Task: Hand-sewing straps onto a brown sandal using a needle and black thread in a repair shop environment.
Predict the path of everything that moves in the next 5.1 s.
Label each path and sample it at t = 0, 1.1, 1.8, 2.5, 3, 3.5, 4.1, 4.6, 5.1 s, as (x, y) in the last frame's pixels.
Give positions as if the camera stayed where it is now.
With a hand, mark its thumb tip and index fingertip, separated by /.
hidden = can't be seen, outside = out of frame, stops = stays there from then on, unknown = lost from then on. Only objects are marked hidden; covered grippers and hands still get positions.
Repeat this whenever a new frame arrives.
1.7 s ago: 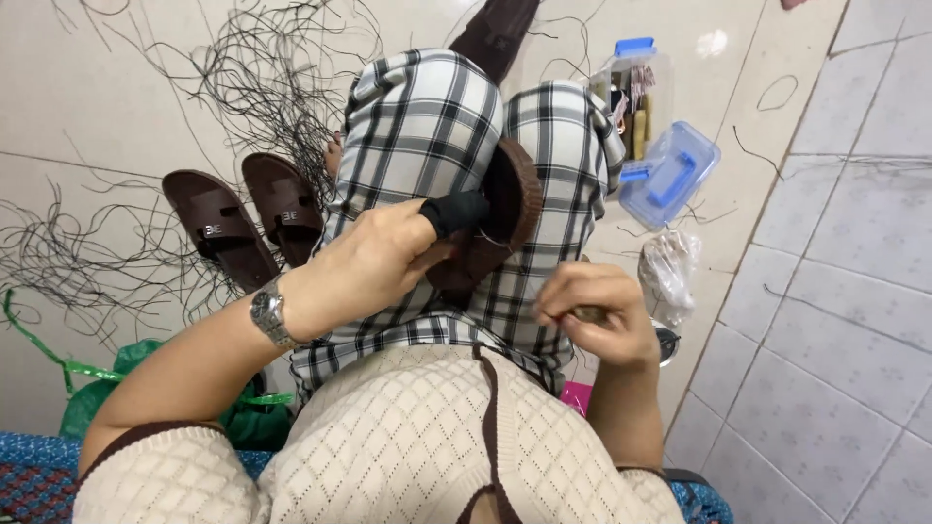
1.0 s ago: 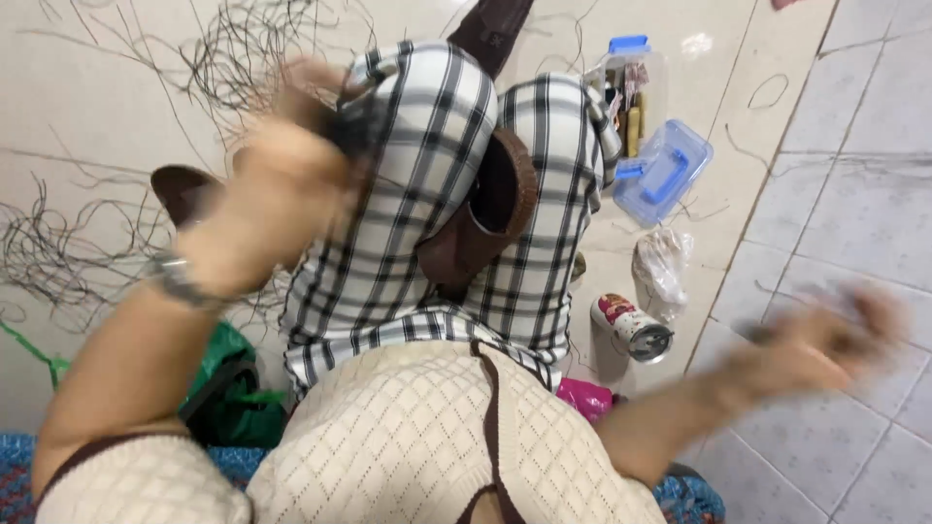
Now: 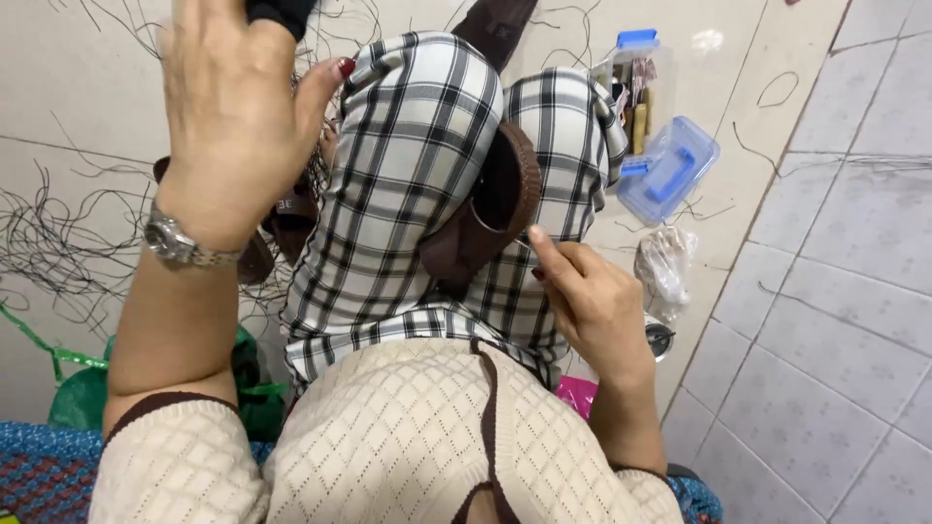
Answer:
brown sandal: (485, 208) (479, 226) (488, 214) (505, 208) (486, 215) (481, 209) (481, 209) (479, 218) (481, 223)
wooden-handled sewing awl: (545, 259) (537, 249) (529, 252) (566, 285) (599, 304) (885, 327) (550, 264) hidden hidden
black sewing thread: (484, 226) (489, 223) (483, 224) (513, 246) (493, 235) (492, 236) (491, 237) hidden hidden
left hand: (345, 65)/(268, 70) (525, 211)/(480, 148) (451, 241)/(403, 233) (490, 238)/(456, 237) (455, 224)/(464, 211) (219, 66)/(169, 107) (466, 271)/(424, 286) (427, 278)/(381, 285) (443, 293)/(403, 299)
right hand: (549, 263)/(537, 232) (545, 261)/(533, 237) (533, 257)/(540, 251) (578, 305)/(553, 260) (548, 312)/(548, 312) (858, 296)/(862, 287) (513, 248)/(515, 243) (515, 200)/(544, 132) (498, 213)/(521, 149)

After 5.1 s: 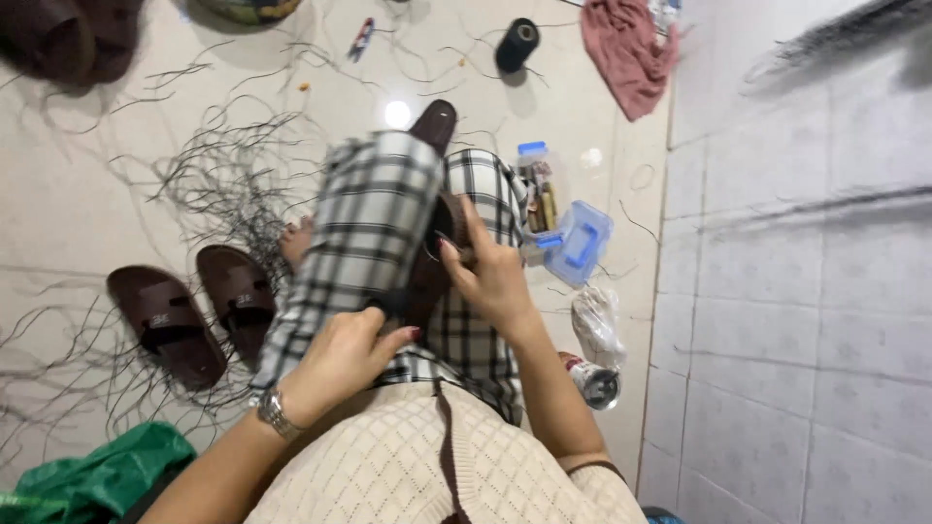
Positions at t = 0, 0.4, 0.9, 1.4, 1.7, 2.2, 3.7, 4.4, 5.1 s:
brown sandal: (435, 259) (442, 231) stops
wooden-handled sewing awl: hidden hidden (536, 297) (461, 349) (459, 357) hidden (522, 273) stops
left hand: (409, 329)/(373, 342) (346, 287)/(363, 307) (263, 314)/(270, 327) (392, 364)/(373, 386) (425, 389)/(424, 420) (383, 258)/(395, 279) (313, 230)/(301, 249) stops
right hand: (448, 248)/(459, 197) (453, 367)/(439, 350) (528, 299)/(517, 271) (441, 361)/(436, 346) (433, 369)/(439, 365) (593, 247)/(591, 237) (526, 259)/(512, 260) stops

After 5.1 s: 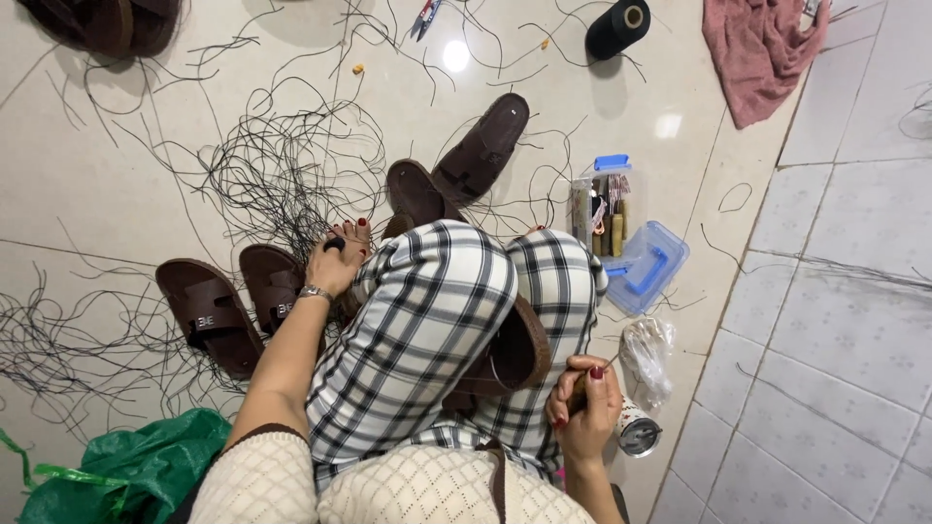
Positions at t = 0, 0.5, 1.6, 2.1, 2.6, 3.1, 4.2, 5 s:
brown sandal: (504, 357) (504, 357) (498, 374) (495, 375) (490, 372) (500, 356) (500, 356) (510, 374)
wooden-handled sewing awl: (582, 393) (588, 413) (549, 397) (544, 395) (529, 391) (533, 404) (525, 393) (584, 441)
black sewing thread: hidden hidden (499, 399) (499, 399) (499, 399) (489, 398) (506, 399) (533, 423)
left hand: (361, 255)/(346, 267) (362, 228)/(346, 205) (539, 352)/(504, 323) (534, 351)/(504, 324) (528, 341)/(500, 309) (460, 409)/(436, 412) (481, 407)/(478, 395) (505, 405)/(501, 378)
right hand: (592, 372)/(571, 366) (585, 418)/(582, 384) (558, 406)/(539, 384) (554, 404)/(539, 389) (534, 403)/(528, 384) (539, 420)/(535, 400) (535, 411)/(528, 393) (545, 430)/(546, 435)

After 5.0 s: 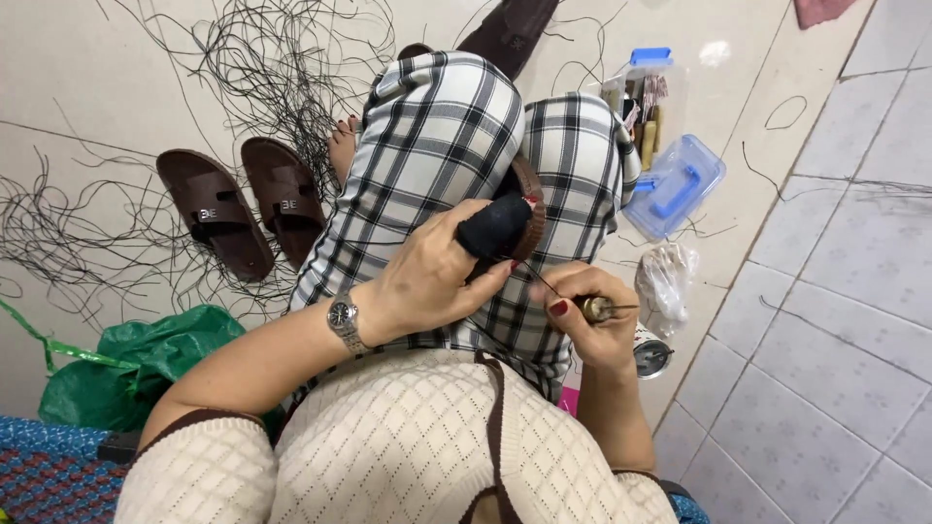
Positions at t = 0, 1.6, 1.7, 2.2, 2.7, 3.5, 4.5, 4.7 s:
brown sandal: (517, 226) (518, 222) (518, 222) (518, 222) (518, 222) (518, 222) (486, 243) (491, 240)
wooden-handled sewing awl: (594, 309) hidden (703, 309) (561, 285) (568, 284) (566, 275) (551, 264) (556, 273)
black sewing thread: (539, 279) (493, 254) (497, 255) (514, 260) (515, 250) (485, 241) (496, 242) (496, 242)
left hand: (510, 264)/(507, 235) (282, 132)/(250, 86) (425, 241)/(425, 200) (485, 262)/(456, 270) (513, 221)/(465, 224) (165, 101)/(95, 85) (533, 225)/(505, 171) (534, 218)/(501, 169)

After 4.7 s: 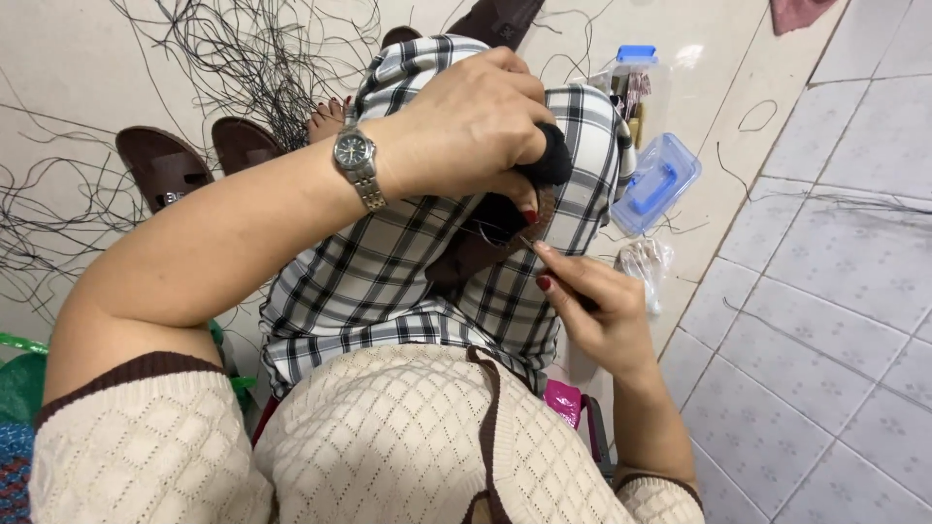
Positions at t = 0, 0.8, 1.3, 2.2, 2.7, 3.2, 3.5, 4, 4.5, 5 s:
brown sandal: (491, 237) (508, 229) (508, 229) (522, 222) (527, 234) (527, 234) (527, 234) (527, 234) (527, 234) (502, 240)
wooden-handled sewing awl: (550, 271) (542, 272) (529, 261) (605, 293) (585, 316) (700, 293) (560, 285) (565, 317) (568, 269) (580, 272)
black sewing thread: (491, 237) (489, 245) (499, 246) (548, 277) (495, 257) (498, 256) (501, 256) (519, 276) (478, 240) (500, 243)
left hand: (529, 216)/(498, 165) (466, 246)/(431, 253) (476, 259)/(483, 241) (515, 256)/(508, 218) (436, 234)/(402, 241) (446, 240)/(467, 210) (478, 274)/(434, 285) (508, 221)/(498, 251) outside (539, 216)/(505, 173)
right hand: (546, 284)/(541, 252) (533, 277)/(536, 260) (536, 268)/(534, 255) (561, 296)/(562, 300) (589, 284)/(581, 275) (697, 282)/(705, 250) (522, 263)/(526, 260) (509, 299)/(509, 297) (560, 276)/(548, 248) (587, 284)/(548, 236)

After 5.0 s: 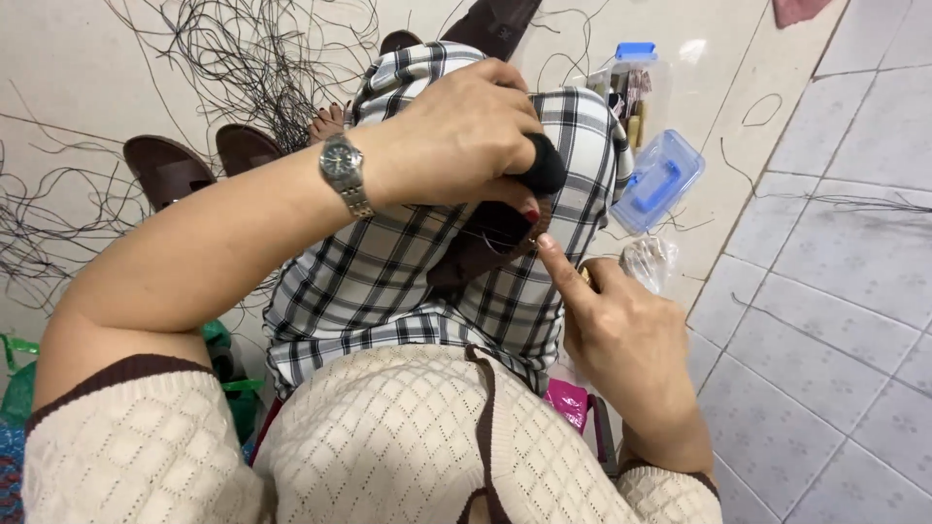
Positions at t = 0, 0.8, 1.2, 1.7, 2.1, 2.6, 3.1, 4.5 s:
brown sandal: (491, 240) (483, 242) (511, 222) (511, 222) (511, 222) (511, 224) (501, 219) (513, 222)
wooden-handled sewing awl: (574, 271) (538, 254) (540, 264) (543, 262) (539, 261) (599, 301) (568, 269) (594, 300)
black sewing thread: (494, 245) (494, 245) (501, 238) (504, 239) (507, 251) (526, 263) (496, 241) (546, 279)
left hand: (532, 216)/(498, 173) (534, 211)/(494, 163) (499, 257)/(463, 249) (510, 297)/(455, 260) (480, 293)/(505, 276) (491, 265)/(502, 244) (471, 268)/(470, 274) (515, 249)/(515, 201)
right hand: (582, 283)/(541, 235) (537, 264)/(533, 239) (541, 275)/(547, 257) (548, 268)/(550, 256) (549, 267)/(545, 256) (598, 305)/(564, 265) (569, 285)/(536, 251) (546, 296)/(549, 289)

